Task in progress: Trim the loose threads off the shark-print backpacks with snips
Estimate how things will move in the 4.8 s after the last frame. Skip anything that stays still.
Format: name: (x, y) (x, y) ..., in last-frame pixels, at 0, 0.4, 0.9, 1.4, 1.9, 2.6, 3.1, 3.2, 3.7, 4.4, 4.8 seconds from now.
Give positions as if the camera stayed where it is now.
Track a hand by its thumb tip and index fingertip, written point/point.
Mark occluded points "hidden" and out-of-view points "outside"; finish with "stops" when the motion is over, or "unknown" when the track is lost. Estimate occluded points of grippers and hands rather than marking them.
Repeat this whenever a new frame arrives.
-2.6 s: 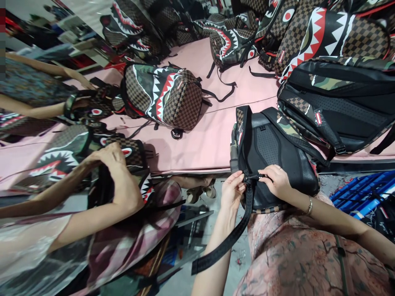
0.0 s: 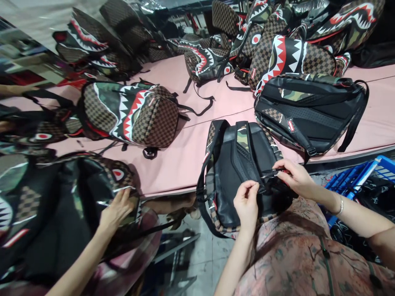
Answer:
red-handled thread snips: (279, 170) (277, 174) (274, 173) (277, 189) (283, 175) (279, 172) (282, 174) (281, 176) (276, 188) (271, 179) (269, 188)
left hand: (256, 185)/(257, 185) (257, 184)/(258, 186) (255, 182)/(256, 186) (260, 172)/(255, 180) (253, 172)/(251, 176) (257, 174)/(252, 180) (257, 174)/(254, 178) (253, 173)/(252, 178) (249, 172)/(249, 177) (252, 177)/(244, 175) (262, 184)/(259, 184)
right hand: (275, 174)/(271, 172) (274, 178)/(275, 177) (274, 177)/(274, 176) (270, 188)/(274, 190) (278, 179)/(276, 174) (277, 176)/(275, 173) (274, 173)/(271, 170) (271, 181)/(270, 179) (274, 185)/(272, 184) (263, 182)/(263, 181) (266, 190)/(267, 190)

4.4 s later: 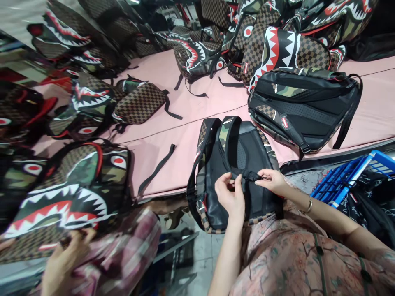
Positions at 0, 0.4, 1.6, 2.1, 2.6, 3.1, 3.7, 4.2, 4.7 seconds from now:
red-handled thread snips: (264, 178) (262, 187) (281, 179) (285, 173) (283, 179) (279, 179) (271, 179) (279, 181) (285, 187)
left hand: (244, 178)/(236, 175) (255, 184)/(251, 183) (269, 187)/(265, 185) (267, 182)/(263, 185) (264, 175)/(254, 184) (265, 175)/(256, 184) (257, 184)/(257, 185) (269, 202)/(279, 199) unknown
right hand: (255, 182)/(256, 180) (260, 189)/(260, 189) (276, 184)/(276, 180) (280, 175)/(278, 175) (280, 183)/(277, 176) (277, 181)/(274, 177) (263, 185)/(267, 184) (265, 169)/(272, 173) (270, 175)/(275, 177)

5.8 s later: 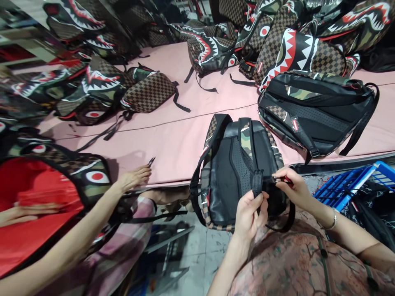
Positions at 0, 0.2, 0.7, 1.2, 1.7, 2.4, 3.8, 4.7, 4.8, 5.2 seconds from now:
checkered shark-print backpack with black back panel: (242, 173) (242, 173) (244, 171) (242, 172) (242, 173) (241, 174) (239, 184) (236, 180) (233, 180) (229, 179)
red-handled thread snips: (284, 180) (281, 176) (279, 176) (272, 182) (286, 163) (263, 161) (244, 152) (249, 161) (251, 159) (244, 155)
left hand: (263, 196)/(267, 198) (273, 202)/(276, 203) (258, 189)/(260, 187) (259, 192)/(261, 188) (249, 173)/(249, 173) (250, 165)/(253, 167) (232, 163)/(233, 159) (229, 163)/(231, 159) (228, 163)/(230, 159) (224, 166)/(227, 160)
right hand: (275, 184)/(271, 181) (270, 183)/(270, 180) (275, 177)/(272, 174) (275, 185)/(270, 182) (279, 164)/(278, 162) (260, 162)/(262, 163) (236, 136)/(242, 143) (241, 154)/(246, 156) (241, 155)/(246, 155) (234, 145)/(241, 147)

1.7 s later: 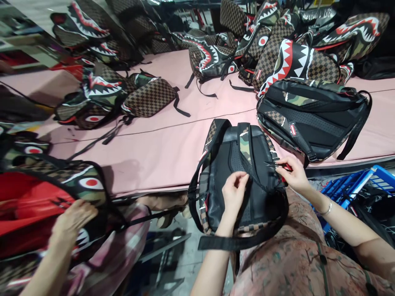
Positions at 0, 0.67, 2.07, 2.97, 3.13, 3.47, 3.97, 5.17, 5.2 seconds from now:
checkered shark-print backpack with black back panel: (241, 178) (239, 179) (238, 189) (234, 185) (232, 185) (228, 184) (218, 182) (210, 183) (210, 183)
red-handled thread snips: (284, 168) (261, 166) (243, 157) (247, 165) (249, 164) (243, 160) (233, 150) (224, 147) (223, 147)
left hand: (247, 178)/(248, 178) (249, 169)/(251, 172) (231, 168)/(232, 164) (228, 168)/(230, 163) (226, 168)/(229, 164) (223, 171)/(225, 165) (209, 178)/(213, 169) (204, 177)/(207, 171) (204, 178)/(207, 171)
right hand: (277, 169)/(276, 167) (259, 167)/(260, 168) (234, 142)/(241, 149) (239, 159)/(245, 161) (240, 160)/(245, 160) (233, 150)/(239, 152) (224, 155)/(227, 153) (219, 155)/(222, 153) (219, 155)/(222, 153)

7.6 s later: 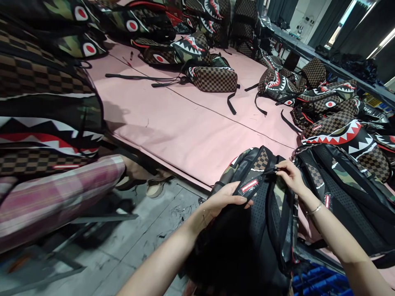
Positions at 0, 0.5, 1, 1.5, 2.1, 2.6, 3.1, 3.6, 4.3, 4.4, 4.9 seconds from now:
checkered shark-print backpack with black back panel: (248, 218) (248, 218) (249, 219) (254, 223) (255, 230) (257, 229) (261, 229) (262, 228) (267, 230) (268, 235) (270, 235)
red-handled thread snips: (278, 169) (269, 176) (262, 182) (271, 189) (283, 199) (288, 204) (283, 205) (289, 204) (283, 224) (284, 226) (275, 226)
left hand: (248, 200)/(253, 193) (250, 201)/(252, 193) (255, 203)/(254, 194) (267, 206)/(265, 189) (281, 209)/(277, 194) (273, 197)/(269, 194) (271, 195)/(271, 196) (264, 190)/(263, 191) (237, 172)/(239, 172) (219, 172)/(221, 170) (225, 260)/(228, 240)
right hand: (277, 172)/(275, 168) (268, 181)/(265, 178) (265, 188)/(262, 182) (272, 192)/(269, 189) (283, 204)/(281, 200) (292, 209)/(289, 205) (285, 208)/(283, 203) (285, 202)/(284, 198) (277, 211)/(281, 214) (279, 213)/(282, 215) (271, 211)/(275, 213)

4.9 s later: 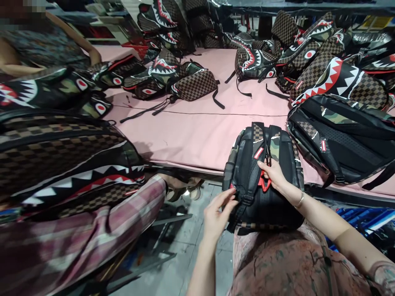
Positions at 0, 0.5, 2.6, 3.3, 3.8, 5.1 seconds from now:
checkered shark-print backpack with black back panel: (263, 179) (265, 177) (262, 132) (277, 126) (300, 125) (297, 116)
red-handled thread snips: (266, 173) (265, 189) (302, 179) (315, 163) (349, 151) (344, 180)
left hand: (234, 200)/(233, 190) (241, 191)/(243, 192) (214, 87)/(219, 86) (306, 116)/(310, 110) (306, 106)/(317, 99) (319, 139)/(315, 140)
right hand: (258, 163)/(265, 165) (262, 191)/(262, 188) (300, 172)/(308, 160) (312, 171)/(309, 159) (338, 139)/(334, 131) (348, 154)/(331, 168)

